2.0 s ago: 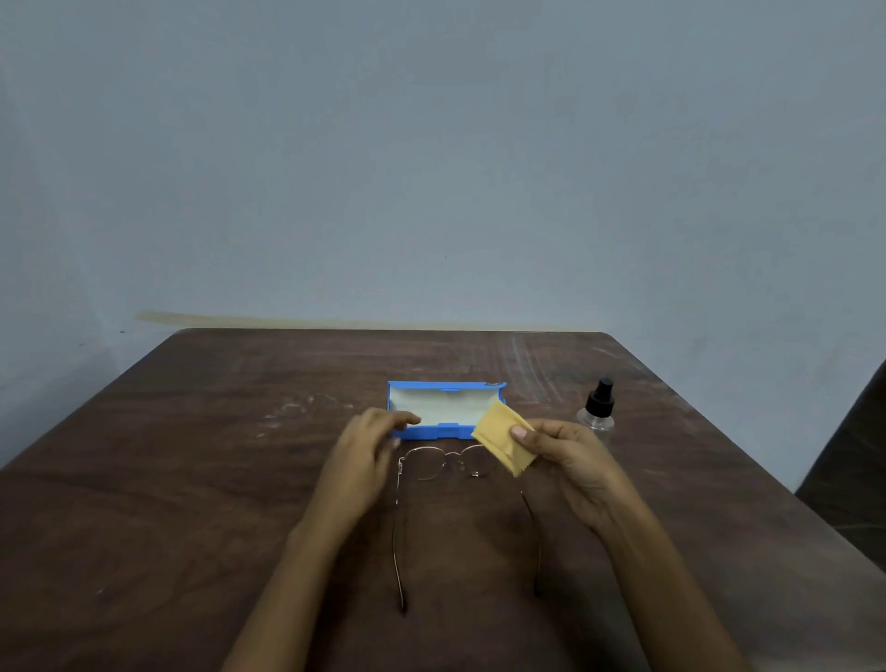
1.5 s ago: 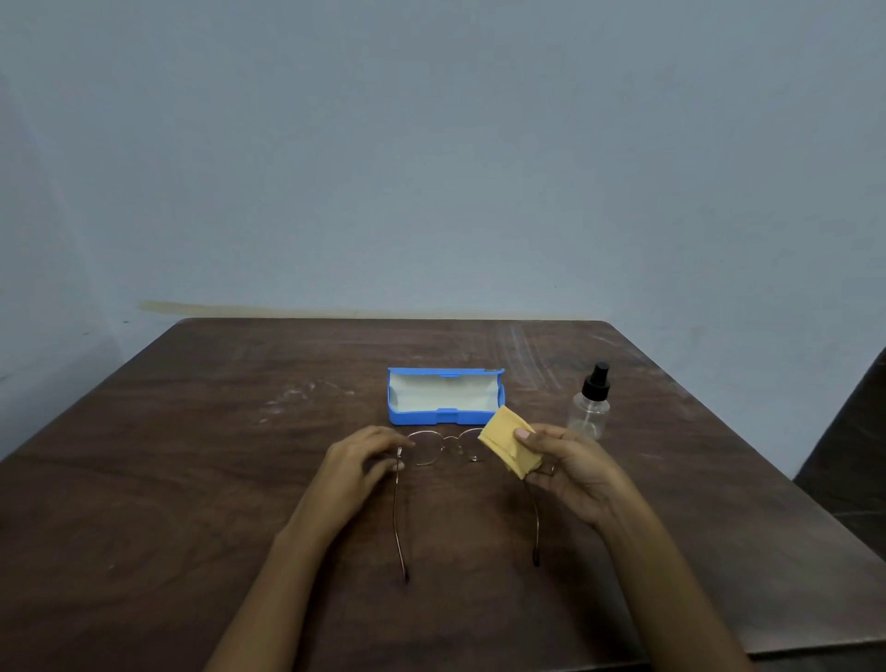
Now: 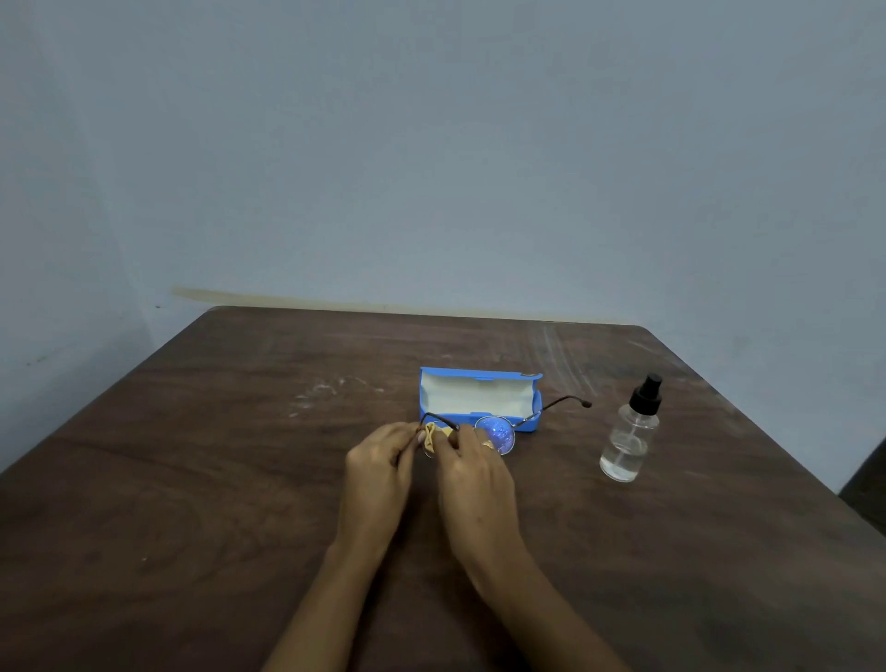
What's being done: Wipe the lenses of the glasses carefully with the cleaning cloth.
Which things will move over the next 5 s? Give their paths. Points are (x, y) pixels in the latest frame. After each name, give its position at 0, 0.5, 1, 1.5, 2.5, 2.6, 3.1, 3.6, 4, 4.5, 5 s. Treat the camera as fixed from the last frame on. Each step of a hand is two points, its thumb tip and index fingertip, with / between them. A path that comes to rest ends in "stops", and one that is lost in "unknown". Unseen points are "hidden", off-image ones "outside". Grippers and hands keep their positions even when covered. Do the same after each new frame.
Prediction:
thin metal-framed glasses: (468, 431) (469, 438) (474, 426) (463, 436) (452, 434) (455, 435) (453, 429) (460, 434) (453, 435) (445, 447) (450, 441)
yellow cleaning cloth: (438, 439) (434, 441) (443, 427) (431, 450) (463, 445) (489, 440) (484, 430) (492, 435) (478, 436) (475, 459) (480, 443)
left hand: (411, 440)/(423, 431) (410, 444)/(422, 431) (411, 447)/(425, 434) (406, 439)/(416, 427) (394, 445)/(411, 427) (390, 444)/(410, 424) (386, 439)/(404, 422) (389, 441)/(409, 423) (384, 441)/(401, 421) (382, 427)/(388, 413) (376, 451)/(400, 421)
right hand: (424, 495)/(423, 462) (427, 456)/(419, 436) (441, 447)/(438, 432) (440, 486)/(428, 467) (462, 438)/(445, 432) (490, 431)/(476, 422) (480, 500)/(481, 460) (493, 477)/(494, 449) (481, 446)/(473, 422) (504, 507)/(480, 477) (482, 472)/(476, 442)

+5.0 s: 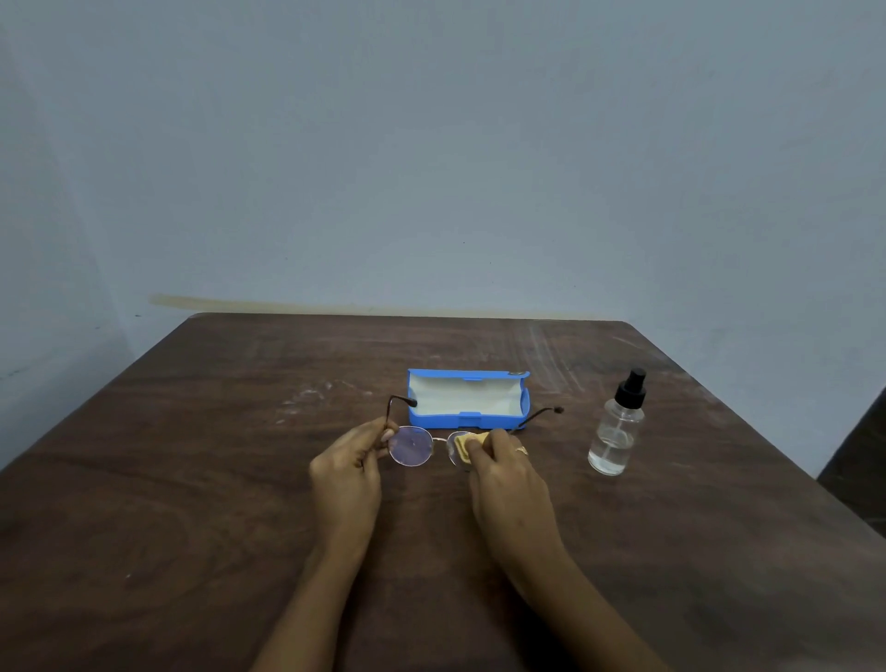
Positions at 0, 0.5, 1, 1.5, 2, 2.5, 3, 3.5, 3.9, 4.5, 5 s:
thin metal-framed glasses: (440, 442) (433, 448) (437, 440) (413, 394) (405, 379) (417, 381) (414, 379) (406, 377) (412, 379) stops
yellow cleaning cloth: (471, 443) (465, 464) (512, 446) (469, 418) (396, 398) (405, 395) (405, 402) (398, 414) (388, 396) (374, 403) (392, 404)
left hand: (366, 455)/(389, 424) (366, 439)/(377, 418) (375, 421)/(382, 415) (367, 431)/(376, 428) (368, 430)/(375, 425) stops
right hand: (473, 471)/(466, 442) (481, 482)/(457, 461) (512, 440)/(502, 420) (486, 407)/(470, 394) (398, 416)/(389, 390) (406, 416)/(396, 396) (409, 419)/(397, 398) (401, 437)/(388, 415) (388, 418)/(379, 401) (378, 424)/(365, 410) (399, 424)/(389, 406)

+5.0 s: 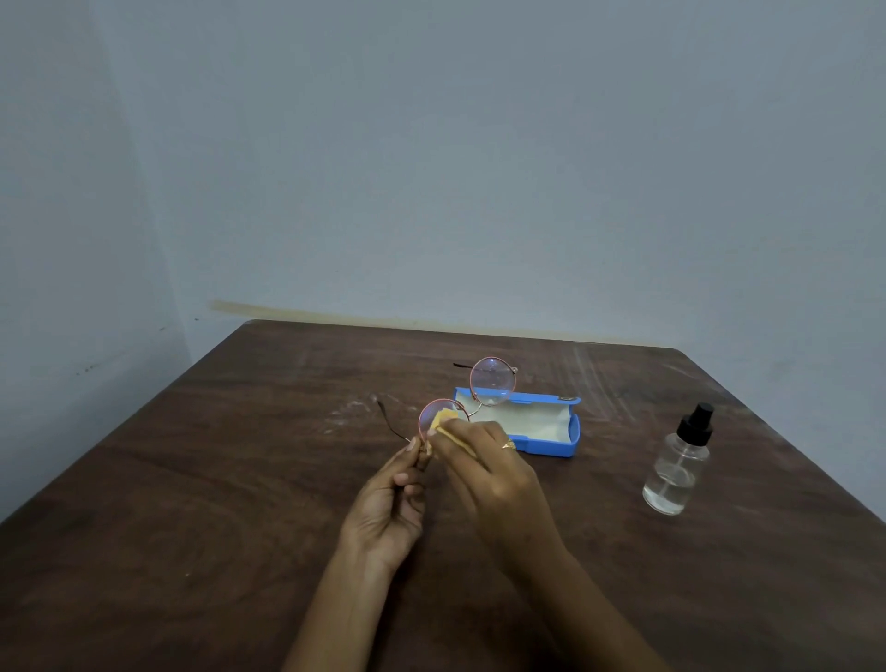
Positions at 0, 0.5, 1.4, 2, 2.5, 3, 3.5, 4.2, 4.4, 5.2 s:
thin metal-framed glasses: (468, 402) (472, 405) (472, 402) (470, 410) (478, 410) (485, 414) (490, 419) (492, 422) (486, 418) (492, 424)
yellow cleaning cloth: (447, 424) (467, 429) (554, 383) (484, 391) (501, 380) (522, 385) (526, 385) (533, 408) (529, 423) (533, 408)
left hand: (420, 444)/(425, 439) (421, 449)/(428, 440) (424, 452)/(438, 448) (428, 453)/(442, 453) (436, 458)/(450, 456) (433, 461)/(451, 459) (437, 461)/(455, 461) (438, 463)/(457, 463) stops
right hand: (454, 445)/(444, 425) (470, 451)/(462, 432) (550, 363)/(552, 360) (487, 408)/(481, 393) (504, 403)/(503, 380) (518, 388)/(519, 386) (520, 384)/(518, 376) (531, 400)/(528, 391) (521, 416)/(520, 408) (526, 399)/(522, 395)

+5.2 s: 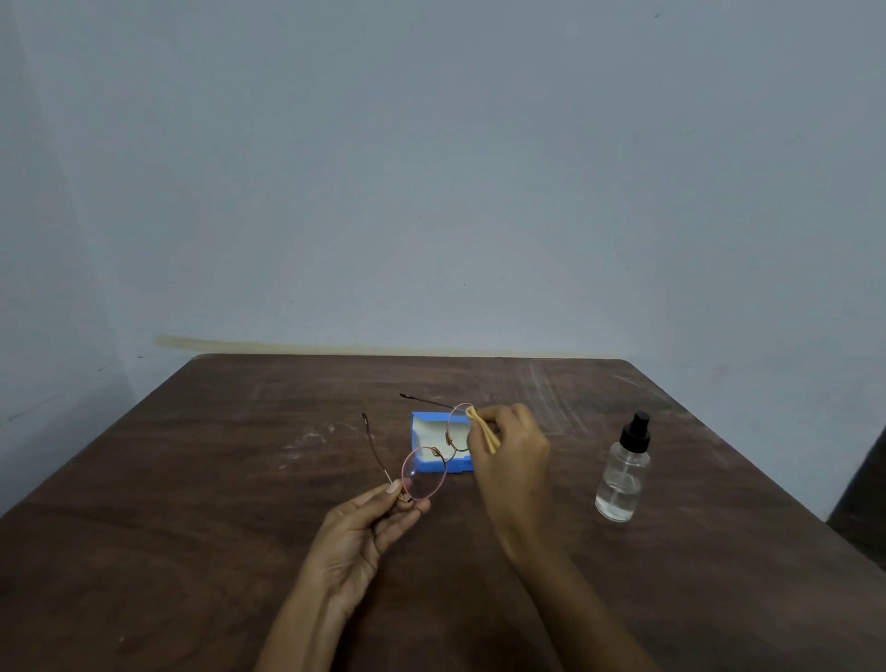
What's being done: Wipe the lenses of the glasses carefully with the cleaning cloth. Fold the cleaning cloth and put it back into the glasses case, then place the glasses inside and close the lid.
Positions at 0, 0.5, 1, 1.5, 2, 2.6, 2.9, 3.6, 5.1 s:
thin metal-framed glasses: (444, 448) (450, 453) (448, 463) (443, 467) (449, 470) (443, 499) (444, 505) (446, 506) (463, 518)
yellow cleaning cloth: (483, 428) (491, 435) (508, 431) (471, 454) (469, 454) (465, 508) (480, 526) (589, 521) (656, 585)
left hand: (398, 492)/(414, 492) (405, 492)/(419, 493) (385, 478)/(391, 466) (380, 496)/(391, 471) (387, 499)/(404, 477) (386, 488)/(390, 475) (384, 490)/(388, 477) (389, 491)/(393, 479) (405, 488)/(406, 477)
right hand: (476, 420)/(472, 416) (483, 420)/(481, 421) (507, 406)/(501, 402) (486, 490)/(479, 466) (474, 448)/(475, 445) (470, 489)/(458, 486) (484, 507)/(471, 508) (554, 486)/(545, 482) (562, 492)/(560, 479)

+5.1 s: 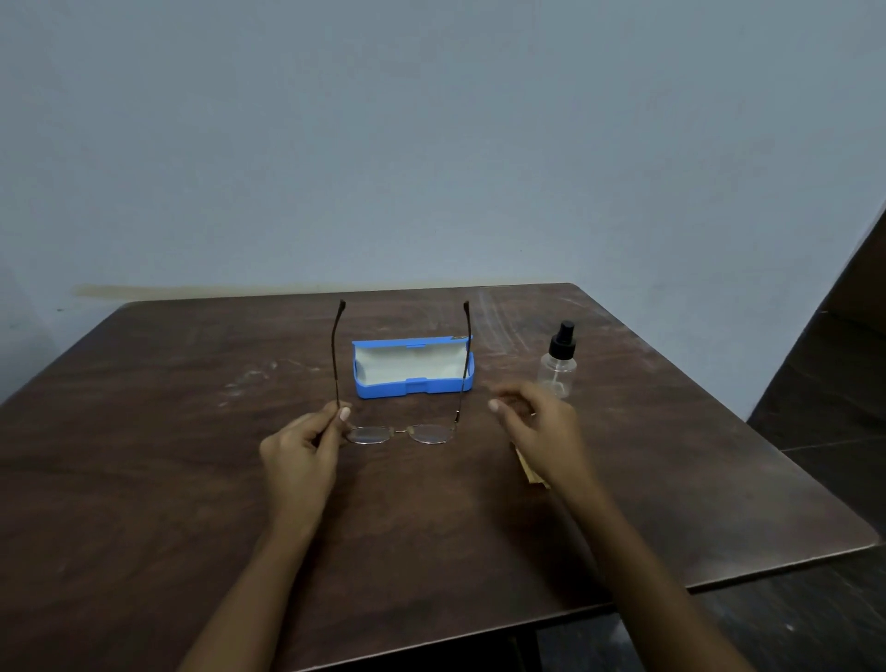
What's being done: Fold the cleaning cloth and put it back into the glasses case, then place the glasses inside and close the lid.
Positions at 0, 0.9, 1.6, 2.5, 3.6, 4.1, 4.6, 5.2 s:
left hand: (342, 410)/(343, 400) (346, 418)/(354, 402) (352, 415)/(357, 383) (344, 420)/(363, 401) (352, 431)/(356, 429) (355, 435)/(356, 434) (355, 435)/(356, 434) (340, 426)/(346, 420)
right hand: (493, 400)/(492, 389) (475, 415)/(442, 375) (458, 414)/(436, 408) (452, 417)/(447, 387) (463, 415)/(457, 415) (465, 418)/(457, 418) (463, 421)/(457, 411) (477, 410)/(462, 400)

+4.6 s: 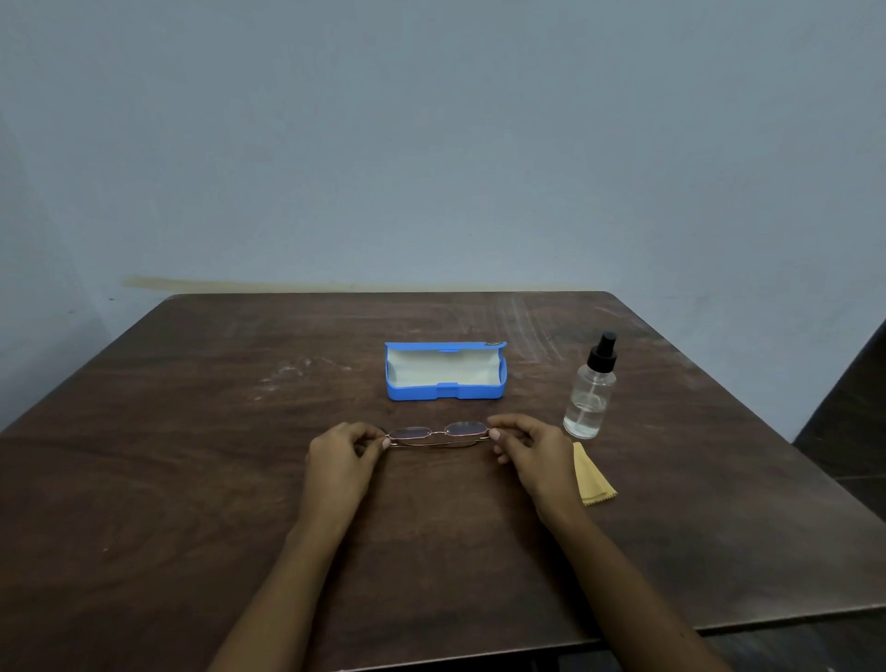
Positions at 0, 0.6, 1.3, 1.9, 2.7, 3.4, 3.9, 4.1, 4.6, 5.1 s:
yellow cleaning cloth: (591, 477) (591, 477) (587, 473) (581, 470) (545, 413) (457, 381) (443, 375) stops
left hand: (385, 437)/(386, 436) (371, 427)/(378, 422) (595, 484)/(584, 455) (590, 478)/(576, 464) (550, 429)/(538, 408) (397, 368)/(402, 367) (393, 363)/(386, 364) (396, 359)/(394, 357) (393, 354)/(388, 348) (395, 362)/(395, 352)
right hand: (495, 429)/(488, 418) (510, 419)/(495, 408) (606, 450)/(591, 439) (603, 472)/(593, 463) (554, 418)/(551, 388) (514, 370)/(509, 357) (494, 369)/(489, 364) (497, 367)/(492, 357) (499, 362)/(498, 348) (493, 363)/(489, 352)

